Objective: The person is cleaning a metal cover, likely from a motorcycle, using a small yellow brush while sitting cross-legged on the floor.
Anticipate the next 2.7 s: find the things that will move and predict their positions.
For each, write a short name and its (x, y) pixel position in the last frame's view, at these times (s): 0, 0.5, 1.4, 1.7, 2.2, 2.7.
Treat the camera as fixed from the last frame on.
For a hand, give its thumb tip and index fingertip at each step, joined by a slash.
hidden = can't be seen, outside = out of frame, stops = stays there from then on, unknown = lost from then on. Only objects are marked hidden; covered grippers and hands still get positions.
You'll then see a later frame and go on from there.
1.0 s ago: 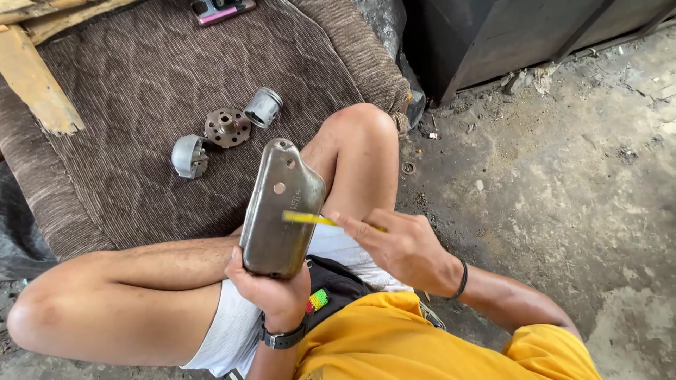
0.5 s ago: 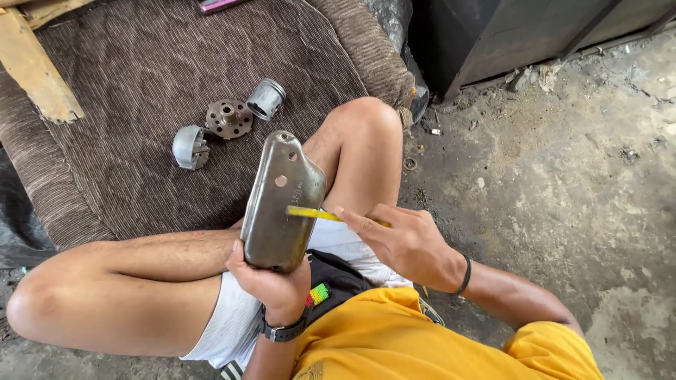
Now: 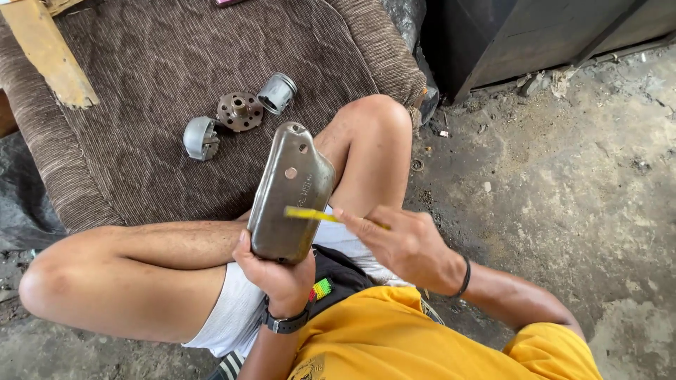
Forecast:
left hand: (240, 237)/(266, 209) (231, 224)/(248, 212) (235, 222)/(254, 216) (243, 226)/(262, 212) (246, 233)/(264, 212) (241, 222)/(260, 213)

